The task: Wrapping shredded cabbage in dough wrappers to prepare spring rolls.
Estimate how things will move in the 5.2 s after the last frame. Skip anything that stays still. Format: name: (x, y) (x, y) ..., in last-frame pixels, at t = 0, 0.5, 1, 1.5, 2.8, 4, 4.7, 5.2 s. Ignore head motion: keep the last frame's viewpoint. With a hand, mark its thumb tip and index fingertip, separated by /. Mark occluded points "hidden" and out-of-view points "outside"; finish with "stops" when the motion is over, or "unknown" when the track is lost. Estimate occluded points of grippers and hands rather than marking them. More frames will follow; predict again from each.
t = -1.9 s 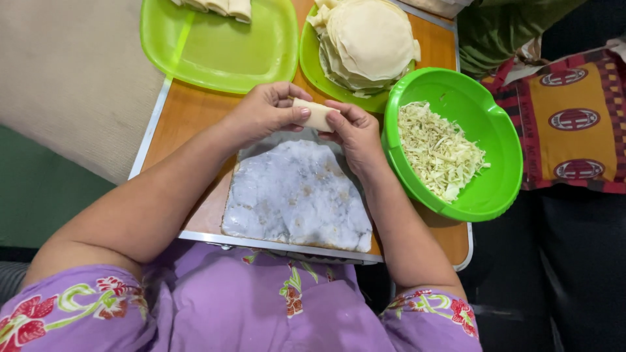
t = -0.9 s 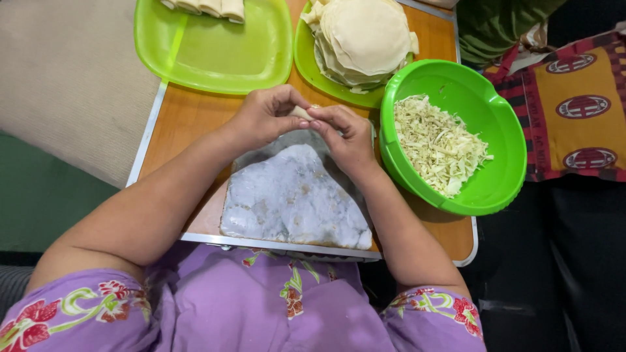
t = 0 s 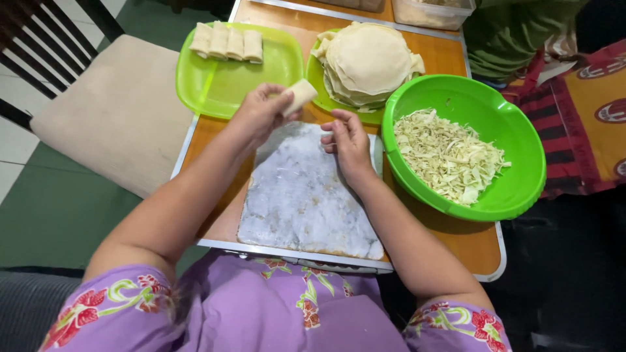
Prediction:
rolled spring roll: (297, 97) (273, 33) (269, 34) (267, 31) stops
round dough wrapper: (369, 59) (369, 59) (369, 59) (369, 59) (369, 59) (371, 40) (371, 45) (369, 55)
left hand: (288, 92)/(287, 91) (271, 28)/(268, 16) (276, 45)/(268, 25) (274, 41)/(269, 30) (346, 71)/(350, 65) (344, 6)/outside (362, 4)/(362, 3) (381, 6)/(382, 4)
right hand: (337, 122)/(333, 113) (326, 121)/(325, 110) (324, 123)/(322, 114) (321, 126)/(318, 118) (322, 130)/(318, 122) (410, 10)/(402, 5) (398, 12)/(397, 7) (404, 24)/(405, 12)

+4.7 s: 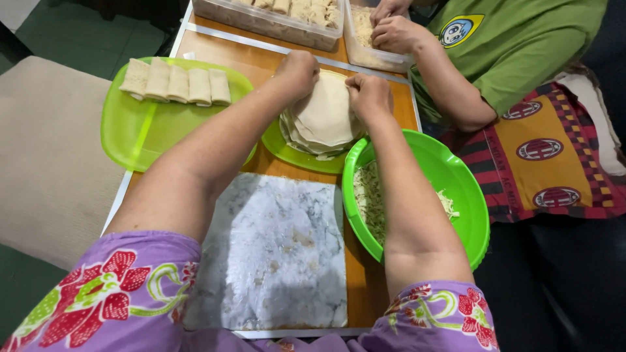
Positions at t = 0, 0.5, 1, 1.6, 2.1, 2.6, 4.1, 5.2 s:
round dough wrapper: (326, 108) (325, 116) (330, 120) (328, 122) (330, 123) (329, 124) (326, 128) (299, 197)
left hand: (316, 76)/(316, 74) (333, 80)/(334, 78) (342, 93)/(340, 91) (333, 86)/(334, 86) (345, 83)/(342, 80) (334, 97)/(333, 88) (315, 115)/(313, 105) (278, 169)/(288, 169)
right hand: (348, 87)/(347, 81) (353, 95)/(354, 85) (355, 97)/(355, 86) (356, 96)/(354, 85) (346, 96)/(351, 89) (348, 94)/(351, 93) (340, 109)/(341, 103) (315, 173)/(310, 165)

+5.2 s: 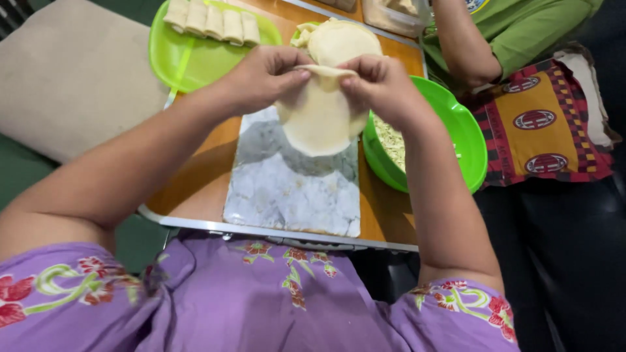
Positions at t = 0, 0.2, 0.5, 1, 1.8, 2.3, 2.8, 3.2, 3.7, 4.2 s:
round dough wrapper: (321, 110) (285, 128) (260, 148) (288, 161) (280, 169) (280, 171) (279, 169) (274, 174) (270, 166) (270, 162)
left hand: (308, 75)/(315, 78) (282, 100)/(288, 98) (280, 107)/(280, 106) (262, 133)/(259, 118) (268, 138)/(272, 128) (264, 148)/(273, 130) (267, 149)/(275, 120) (262, 158)/(282, 124) (273, 132)/(282, 117) (264, 199)/(264, 192)
right hand: (341, 83)/(336, 77) (312, 122)/(306, 110) (296, 147)/(287, 132) (324, 161)/(324, 143) (300, 142)/(301, 140) (300, 151)/(299, 137) (298, 149)/(298, 131) (306, 170)/(303, 141) (309, 160)/(304, 142) (291, 202)/(288, 184)

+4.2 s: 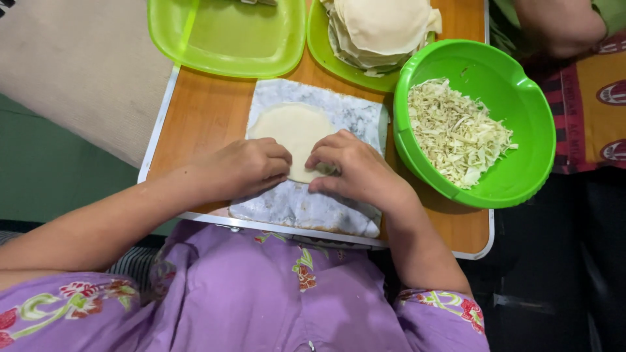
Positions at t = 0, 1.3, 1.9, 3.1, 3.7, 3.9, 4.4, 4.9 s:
round dough wrapper: (292, 140) (326, 102) (315, 128) (303, 141) (296, 151) (292, 153) (304, 149) (307, 140)
left hand: (284, 183)/(285, 175) (295, 109)/(298, 104) (293, 166)/(302, 131) (279, 116)/(287, 97) (279, 125)/(290, 108) (281, 120)/(292, 106) (276, 138)/(267, 125) (290, 116)/(288, 112)
right hand: (314, 189)/(312, 167) (353, 123)/(353, 115) (337, 148)/(336, 142) (336, 109)/(334, 88) (314, 120)/(314, 94) (290, 132)/(287, 106) (300, 121)/(304, 110) (326, 121)/(326, 121)

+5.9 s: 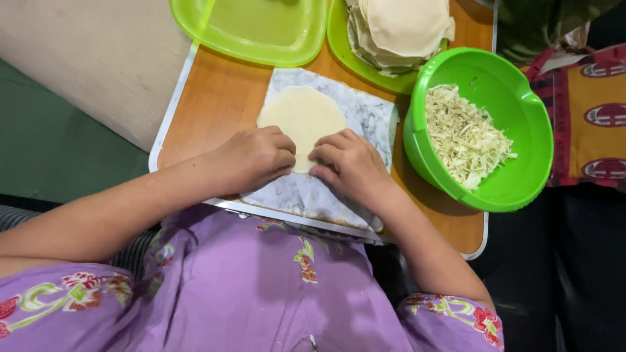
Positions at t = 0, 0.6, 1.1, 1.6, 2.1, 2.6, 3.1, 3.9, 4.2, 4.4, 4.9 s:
round dough wrapper: (302, 126) (304, 125) (323, 106) (346, 97) (318, 133) (314, 137) (313, 135) (330, 142) stops
left hand: (288, 177)/(289, 167) (291, 168)/(293, 157) (299, 104)/(303, 93) (318, 92)/(319, 89) (301, 133)/(305, 122) (297, 103)/(293, 98) (296, 100)/(301, 84) (315, 121)/(325, 100) (317, 116)/(327, 98) stops
right hand: (313, 172)/(316, 158) (321, 160)/(319, 152) (353, 106)/(347, 103) (373, 110)/(371, 106) (352, 131)/(348, 117) (333, 112)/(339, 106) (334, 110)/(342, 93) (440, 89)/(438, 79) (453, 140)/(451, 116) (438, 152)/(449, 113) (463, 132)/(465, 123)

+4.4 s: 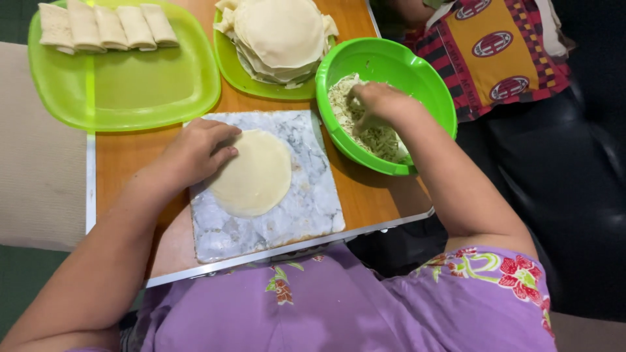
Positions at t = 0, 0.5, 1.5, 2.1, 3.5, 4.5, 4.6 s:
right hand: (357, 136)/(352, 99) (371, 110)/(370, 101) (345, 127)/(339, 74) (363, 100)/(353, 87) (383, 150)/(380, 107) (389, 129)/(391, 110) (389, 136)/(385, 99)

